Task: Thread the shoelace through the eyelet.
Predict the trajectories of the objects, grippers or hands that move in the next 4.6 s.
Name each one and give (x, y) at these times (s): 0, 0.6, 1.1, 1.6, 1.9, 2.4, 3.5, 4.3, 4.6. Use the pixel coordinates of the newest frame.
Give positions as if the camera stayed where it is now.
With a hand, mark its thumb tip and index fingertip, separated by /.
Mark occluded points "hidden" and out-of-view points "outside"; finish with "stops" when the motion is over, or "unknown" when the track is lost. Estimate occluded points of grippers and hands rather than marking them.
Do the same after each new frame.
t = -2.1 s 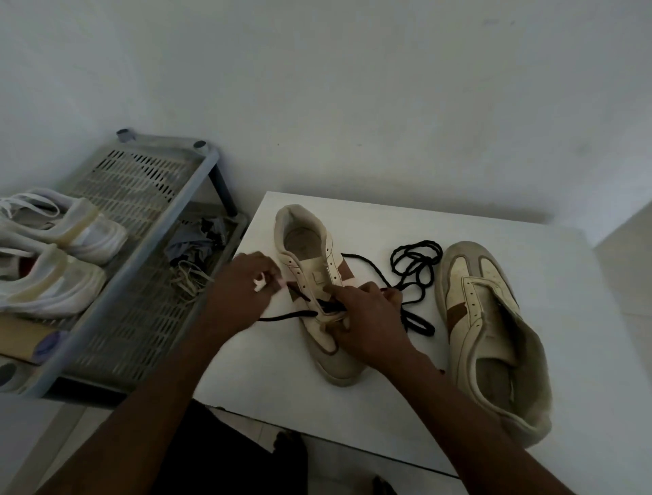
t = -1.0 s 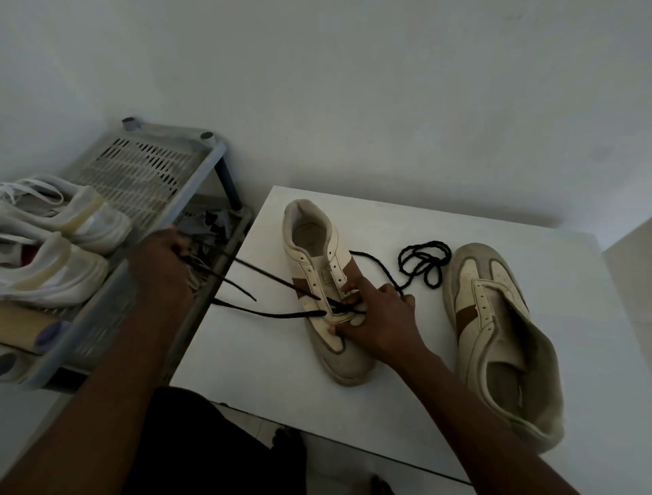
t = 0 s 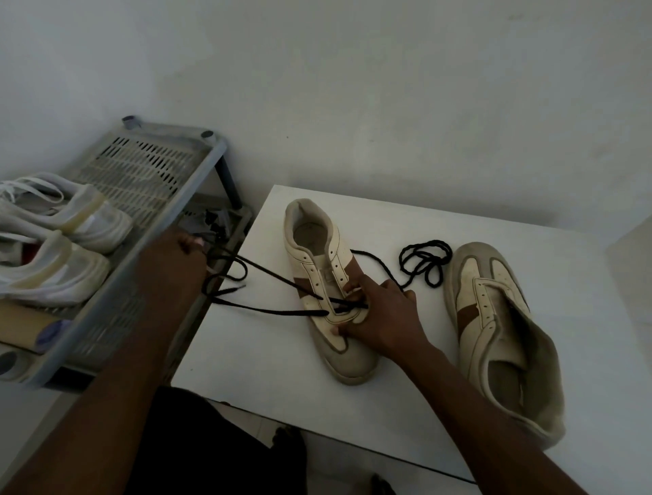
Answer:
black shoelace: (290, 285) (325, 300) (304, 287) (305, 289) (294, 292) (339, 294) (329, 283) (318, 281) (320, 299)
left hand: (194, 241)/(196, 246) (321, 298)/(312, 293) (244, 255)/(240, 253) (253, 264)/(258, 258) (265, 273)/(269, 255) (281, 255)/(281, 273) (320, 255)/(318, 264) (298, 221)/(312, 224) (323, 261)/(332, 265)
right hand: (330, 323)/(346, 277) (342, 326)/(363, 277) (345, 325)/(367, 275) (347, 322)/(366, 272) (305, 330)/(305, 312) (372, 253)/(371, 240) (338, 281)/(341, 243) (328, 278)/(323, 280) (344, 291)/(353, 281)

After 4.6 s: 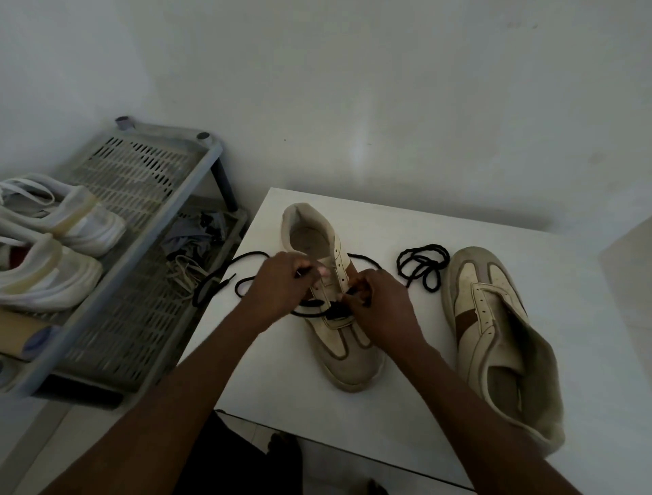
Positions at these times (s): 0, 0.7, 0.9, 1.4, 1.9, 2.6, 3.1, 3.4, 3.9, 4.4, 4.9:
black shoelace: (318, 304) (319, 320) (317, 327) (340, 318) (342, 319) (347, 320) (348, 320) (348, 322) (343, 322) (344, 320) (351, 323)
left hand: (321, 266)/(330, 270) (246, 226)/(251, 220) (312, 258)/(316, 252) (338, 288)/(346, 283) (333, 286)/(332, 286) (336, 289)/(337, 287) (335, 288)/(335, 289) (336, 295)/(337, 288) (331, 293)/(332, 297) (330, 294)/(339, 295) (337, 293)/(342, 293)
right hand: (342, 295)/(351, 286) (349, 282)/(352, 284) (333, 300)/(351, 285) (356, 291)/(351, 291) (344, 297)/(350, 294) (354, 303)/(351, 306) (350, 298)/(344, 304) (362, 301)/(353, 301) (341, 300)/(350, 294) (354, 302)/(349, 299) (355, 305)/(350, 300)

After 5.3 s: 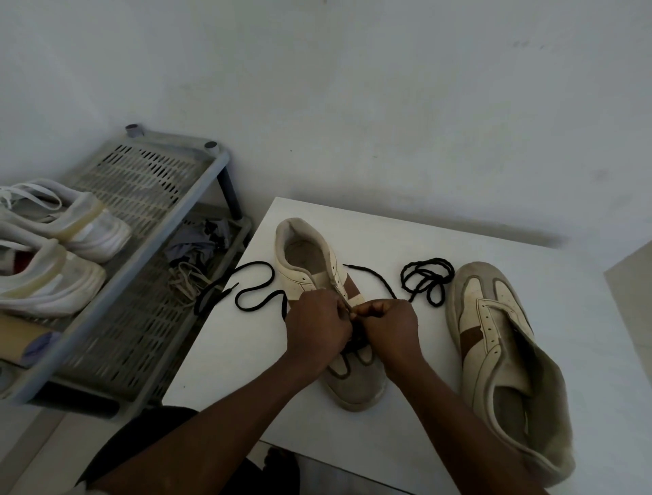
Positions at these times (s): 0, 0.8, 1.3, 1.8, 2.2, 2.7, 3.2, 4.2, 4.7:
black shoelace: (354, 337) (349, 336) (348, 335) (349, 327) (355, 326) (353, 323) (345, 323) (340, 320) (344, 315)
left hand: (342, 302)/(343, 307) (339, 307)/(350, 306) (337, 305)/(338, 289) (350, 287)/(339, 289) (358, 295)/(347, 299) (349, 283)/(345, 300) (344, 285)/(347, 300) (329, 292)/(335, 288) (316, 310)/(337, 304)
right hand: (358, 319)/(349, 315) (355, 305)/(359, 320) (367, 309)/(359, 302) (382, 281)/(374, 284) (400, 263)/(397, 282) (401, 283)/(390, 277) (345, 306)/(354, 302) (338, 307)/(352, 306) (387, 280)/(388, 287)

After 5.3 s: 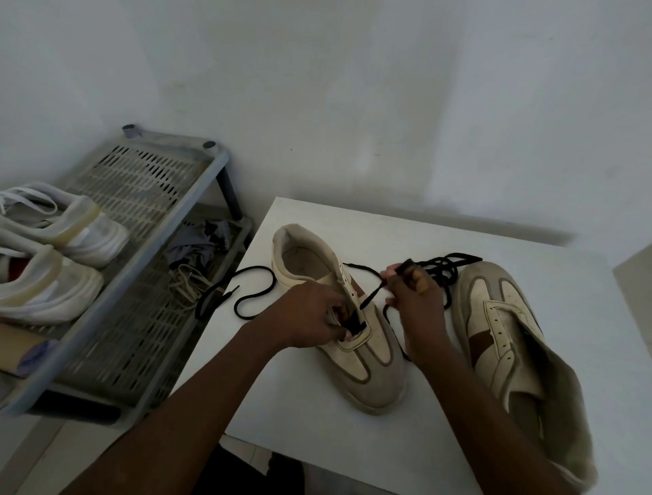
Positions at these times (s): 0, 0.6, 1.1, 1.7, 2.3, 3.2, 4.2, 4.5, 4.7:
black shoelace: (356, 316) (340, 312) (344, 306) (367, 310) (352, 324) (351, 319) (354, 311) (363, 302) (353, 302)
left hand: (352, 333)/(351, 315) (349, 250)/(362, 275) (342, 249)/(353, 261) (343, 303)/(350, 298) (355, 292)/(341, 301) (357, 313)/(343, 298) (345, 312)/(348, 309) (364, 279)/(368, 260) (357, 272)/(374, 268)
right hand: (392, 272)/(389, 268) (339, 306)/(333, 326) (382, 249)/(352, 270) (451, 249)/(455, 272) (370, 300)/(377, 306) (362, 297)/(364, 299) (381, 295)/(386, 294) (395, 242)/(391, 228) (367, 269)/(361, 250)

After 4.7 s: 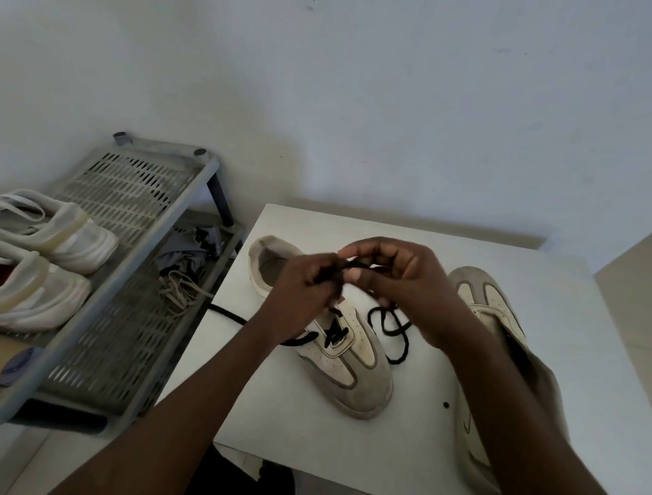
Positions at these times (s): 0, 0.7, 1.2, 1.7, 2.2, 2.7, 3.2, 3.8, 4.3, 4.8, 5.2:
black shoelace: (336, 306) (335, 311) (332, 298) (334, 318) (322, 320) (319, 334) stops
left hand: (342, 277)/(357, 273) (333, 289)/(357, 251) (336, 273)/(349, 284) (305, 321)/(308, 306) (296, 319)/(306, 318) (302, 328)/(313, 326) (303, 324)/(313, 322) (306, 325)/(312, 315) stops
right hand: (349, 273)/(343, 255) (344, 279)/(333, 273) (415, 221)/(405, 219) (349, 278)/(332, 274) (325, 314)/(315, 309) (315, 327)/(304, 320) (322, 328)/(308, 317) (319, 327)/(309, 320) (323, 326)/(315, 323) (324, 331)/(309, 325) (323, 327)/(310, 327)

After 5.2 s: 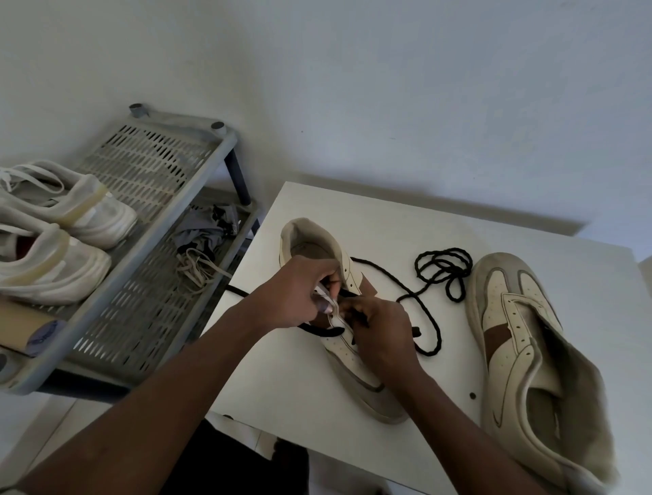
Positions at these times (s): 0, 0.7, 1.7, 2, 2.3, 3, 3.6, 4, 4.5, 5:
beige sneaker with brown stripe: (341, 319) (347, 320) (348, 321) (350, 321) (347, 322) (344, 321) (346, 321) (351, 321) stops
right hand: (346, 311)/(333, 311) (348, 308)/(339, 314) (348, 309)/(335, 310) (332, 314)/(330, 307) (339, 317)/(342, 291) (350, 320)/(345, 298) (354, 321)/(348, 305) (353, 323)/(351, 313) (362, 332)/(350, 316) (350, 311)/(346, 305)

